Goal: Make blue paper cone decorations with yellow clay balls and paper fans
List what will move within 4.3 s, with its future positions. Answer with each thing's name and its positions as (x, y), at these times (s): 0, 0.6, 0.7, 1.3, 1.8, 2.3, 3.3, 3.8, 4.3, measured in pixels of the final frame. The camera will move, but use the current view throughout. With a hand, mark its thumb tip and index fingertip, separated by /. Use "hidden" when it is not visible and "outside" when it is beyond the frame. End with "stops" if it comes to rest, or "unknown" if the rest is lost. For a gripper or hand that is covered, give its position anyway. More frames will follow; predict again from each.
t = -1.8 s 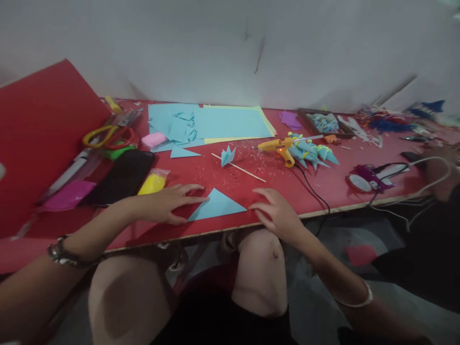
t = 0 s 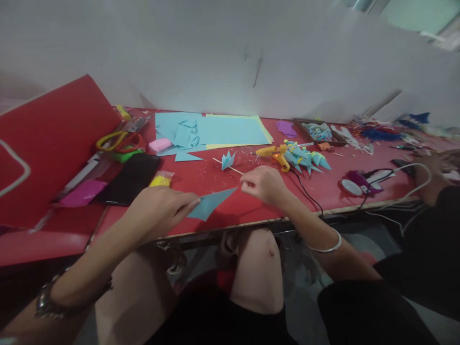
light blue folded paper triangle: (208, 204) (209, 214) (209, 213) (194, 187) (191, 173) (206, 170) (205, 170) (204, 163) (209, 163)
left hand: (197, 200)/(186, 211) (209, 194)/(203, 204) (207, 193)/(200, 203) (185, 179)/(203, 172) (195, 164)/(200, 170) (190, 167)/(191, 175) (184, 167)/(192, 170) (198, 168)/(196, 175) (206, 174)/(203, 179)
right hand: (246, 182)/(244, 188) (215, 198)/(225, 207) (216, 197)/(230, 209) (218, 183)/(221, 203) (198, 184)/(204, 166) (224, 168)/(216, 155) (221, 172)/(217, 176) (219, 169)/(226, 162) (213, 173)/(210, 176)

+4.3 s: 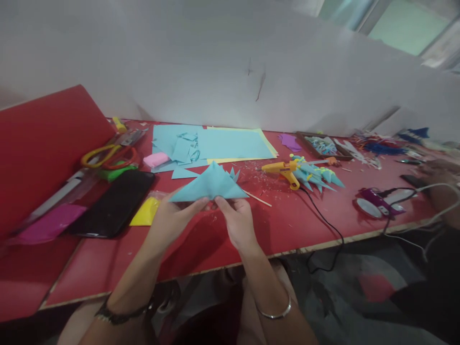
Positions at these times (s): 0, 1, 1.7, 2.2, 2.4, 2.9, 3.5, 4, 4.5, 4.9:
light blue folded paper triangle: (212, 185) (209, 194) (203, 202) (203, 202) (198, 206) (204, 218) (212, 208) (205, 206) (213, 210) (214, 208)
left hand: (208, 198)/(204, 204) (202, 204)/(196, 215) (206, 205)/(210, 212) (204, 201)/(200, 220) (204, 206)/(191, 223) (204, 215)/(184, 235) (200, 208)/(191, 234) (194, 206)/(183, 232) (200, 209)/(195, 229) (207, 210)/(197, 229)
right hand: (216, 196)/(213, 200) (206, 204)/(205, 207) (203, 215)/(200, 213) (214, 201)/(218, 201) (207, 211)/(203, 204) (206, 212)/(211, 225) (217, 204)/(221, 217) (197, 233)/(201, 199) (213, 207)/(214, 214) (215, 205)/(219, 197)

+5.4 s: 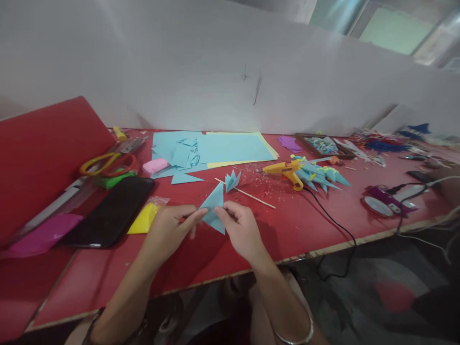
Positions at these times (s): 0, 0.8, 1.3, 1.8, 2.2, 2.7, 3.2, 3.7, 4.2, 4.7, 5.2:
light blue folded paper triangle: (215, 207) (215, 210) (215, 206) (215, 205) (213, 201) (213, 202) (213, 201) (212, 201) (205, 195) (200, 193) (198, 191)
thin wooden stick: (246, 194) (246, 194) (246, 194) (246, 194) (246, 194) (246, 194) (246, 194) (246, 194) (243, 193) (234, 197) (244, 172)
small blue pleated paper fan: (231, 181) (231, 181) (231, 181) (231, 181) (231, 181) (231, 181) (231, 181) (231, 181) (231, 181) (218, 193) (217, 192)
left hand: (206, 210)/(193, 235) (203, 207)/(201, 240) (206, 215)/(203, 236) (216, 220)/(208, 237) (212, 217)/(204, 234) (210, 218)/(199, 233) (205, 210)/(192, 229) (206, 210)/(197, 230) (200, 205)/(189, 227) (195, 203)/(186, 225) (193, 200)/(189, 221)
right hand: (215, 208)/(228, 224) (220, 216)/(216, 190) (220, 207)/(220, 215) (220, 206)/(224, 207) (214, 213)/(213, 216) (216, 210)/(220, 225) (215, 209)/(217, 226) (216, 209)/(214, 228) (257, 203)/(255, 199) (253, 201)/(249, 202) (261, 192)/(252, 185)

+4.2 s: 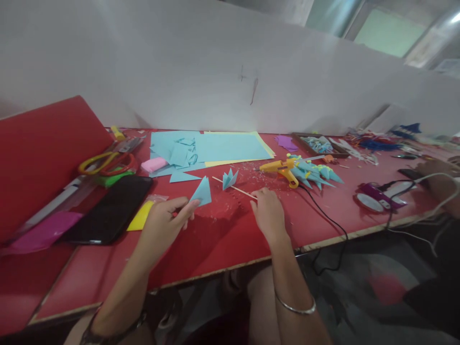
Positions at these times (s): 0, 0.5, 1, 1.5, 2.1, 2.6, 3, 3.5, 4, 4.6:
light blue folded paper triangle: (203, 193) (198, 191) (196, 189) (187, 190) (184, 188) (194, 193) (164, 178) (214, 208) (198, 205) (212, 212)
thin wooden stick: (240, 191) (231, 195) (241, 170) (185, 197) (182, 198) (200, 206) (207, 202) (225, 213) (252, 195) (230, 224)
small blue pleated paper fan: (229, 179) (215, 191) stops
left hand: (198, 202)/(187, 223) (194, 200)/(185, 221) (192, 198)/(187, 218) (180, 202)/(170, 218) (181, 193)/(179, 203) (194, 196)/(187, 213) (164, 186)/(163, 199) (209, 210)/(204, 223) (187, 199)/(181, 225) (202, 203)/(195, 230)
right hand: (254, 201)/(252, 197) (250, 199)/(246, 200) (257, 190)/(248, 183) (226, 207)/(216, 206) (220, 210)/(210, 209) (208, 213)/(199, 206) (216, 205)/(210, 210) (215, 206)/(213, 209) (236, 195)/(234, 205) (223, 203)/(218, 212)

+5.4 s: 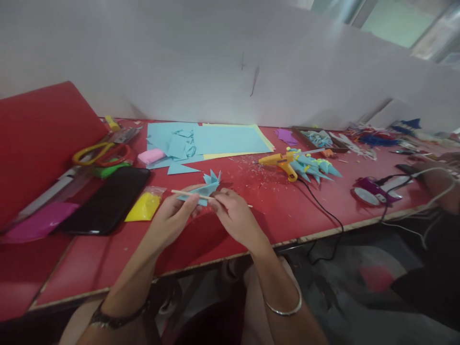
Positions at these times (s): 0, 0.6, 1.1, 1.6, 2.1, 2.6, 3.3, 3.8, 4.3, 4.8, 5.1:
light blue folded paper triangle: (201, 193) (204, 191) (207, 192) (212, 193) (212, 199) (207, 206) (214, 202) (209, 201) (200, 199) (206, 204) (204, 211)
thin wooden stick: (209, 198) (216, 200) (218, 201) (219, 203) (219, 204) (219, 211) (220, 208) (193, 206) (203, 231) (205, 226) (203, 231)
left hand: (201, 196)/(200, 208) (203, 196)/(201, 213) (204, 196)/(202, 216) (199, 195)/(192, 216) (195, 194)/(191, 218) (198, 191)/(191, 221) (200, 202)/(199, 207) (191, 196)/(190, 212) (187, 188)/(193, 199) (191, 193)/(189, 210) (194, 194)/(191, 212)
right hand: (209, 198)/(206, 206) (204, 203)/(207, 209) (208, 199)/(207, 205) (210, 203)/(206, 203) (210, 204)/(208, 207) (210, 208)/(204, 210) (212, 207)/(213, 213) (195, 210)/(201, 216) (185, 204)/(170, 199) (190, 208)/(189, 228) (189, 210)/(188, 231)

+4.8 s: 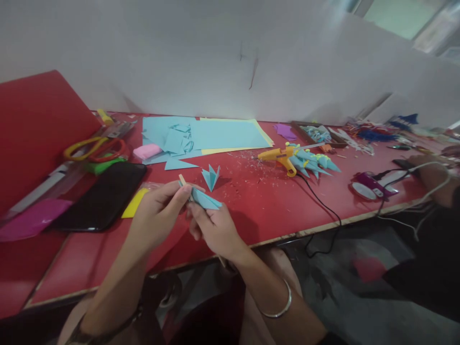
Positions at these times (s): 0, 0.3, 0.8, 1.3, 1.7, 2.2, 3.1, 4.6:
light blue folded paper triangle: (205, 199) (203, 206) (202, 202) (199, 199) (198, 205) (201, 204) (195, 210) (193, 204)
thin wooden stick: (203, 221) (201, 227) (203, 221) (206, 231) (206, 234) (203, 223) (207, 238) (202, 218)
left hand: (189, 189)/(187, 206) (192, 189)/(189, 207) (192, 187)/(186, 206) (194, 189)/(192, 200) (189, 195)/(191, 205) (189, 189)/(193, 190) (178, 193)/(188, 203) (191, 188)/(180, 208)
right hand: (188, 204)/(188, 223) (187, 206)/(186, 227) (187, 205)/(185, 217) (192, 204)/(190, 223) (194, 208)/(190, 232) (189, 207)/(189, 224) (190, 212)/(185, 237) (187, 209)/(181, 221)

